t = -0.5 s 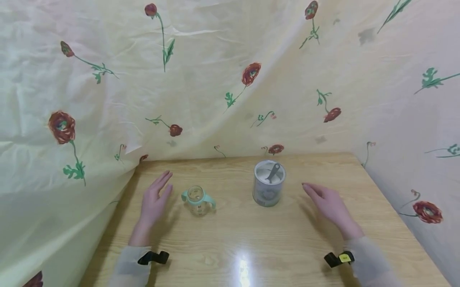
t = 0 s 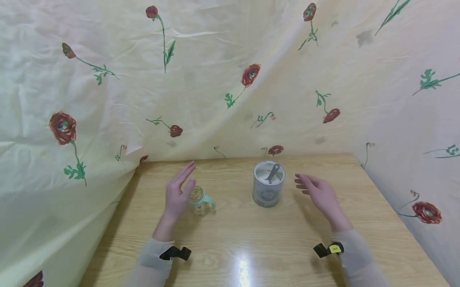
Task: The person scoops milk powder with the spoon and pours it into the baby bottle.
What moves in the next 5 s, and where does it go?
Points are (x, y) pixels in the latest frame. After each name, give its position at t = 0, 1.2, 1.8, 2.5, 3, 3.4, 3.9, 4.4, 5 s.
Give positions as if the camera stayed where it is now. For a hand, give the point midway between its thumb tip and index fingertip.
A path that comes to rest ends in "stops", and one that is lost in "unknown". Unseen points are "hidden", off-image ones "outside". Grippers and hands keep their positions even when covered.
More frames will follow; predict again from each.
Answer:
left hand: (202, 172) (271, 173) (272, 174) (275, 175) stops
right hand: (307, 175) (284, 167) (283, 165) (282, 168) (275, 176) (280, 173) (284, 174) (287, 175) (292, 170)

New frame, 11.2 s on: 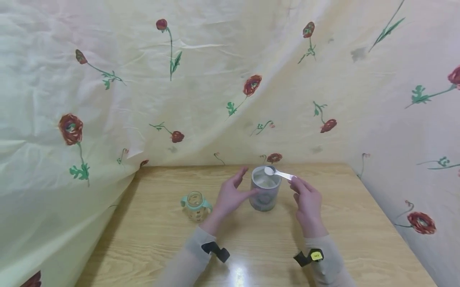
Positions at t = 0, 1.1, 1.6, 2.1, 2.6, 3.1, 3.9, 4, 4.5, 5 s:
metal measuring spoon: (278, 173) (268, 173) (257, 174) (247, 175) (232, 181) (219, 183) (213, 189) (212, 188) (210, 190) (209, 193)
left hand: (260, 178) (198, 189) (200, 200) (202, 201) (205, 200) stops
right hand: (300, 176) (293, 178) (282, 179) (272, 180) (255, 185) (240, 185) (234, 191) (234, 191) (230, 191) (227, 194)

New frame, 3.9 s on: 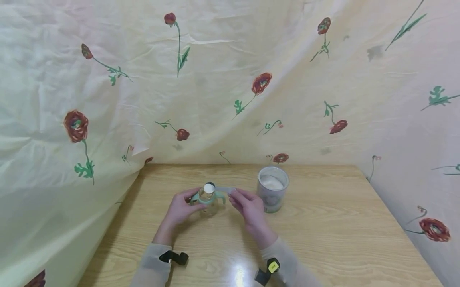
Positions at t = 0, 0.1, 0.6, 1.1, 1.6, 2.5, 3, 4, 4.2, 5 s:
metal measuring spoon: (218, 189) (218, 189) (216, 191) (214, 193) (214, 194) (214, 196) stops
right hand: (240, 192) (240, 192) (237, 192) (233, 195) (230, 198) (230, 200) stops

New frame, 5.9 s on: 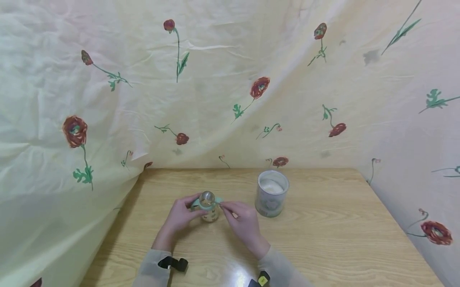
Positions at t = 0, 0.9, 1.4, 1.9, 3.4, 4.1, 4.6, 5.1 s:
metal measuring spoon: (215, 202) (218, 197) (226, 188) (255, 178) (282, 184) (276, 184) (272, 187) (272, 188)
left hand: (213, 203) (214, 201) (212, 197) (218, 186) (272, 185) (276, 184) stops
right hand: (229, 207) (234, 200) (247, 191) (276, 182) (297, 187) (287, 184) (281, 186) (282, 185)

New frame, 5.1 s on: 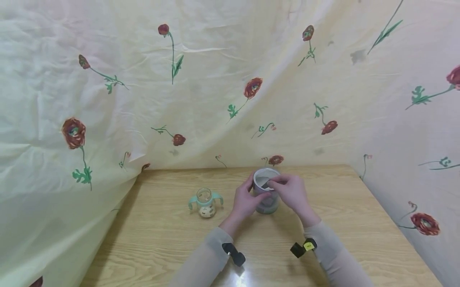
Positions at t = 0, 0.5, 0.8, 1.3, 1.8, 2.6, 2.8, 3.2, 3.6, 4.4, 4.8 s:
metal measuring spoon: (267, 185) (268, 185) (271, 182) (277, 181) (280, 180) stops
right hand: (277, 182) (279, 182) (286, 179) (297, 181) (302, 180) stops

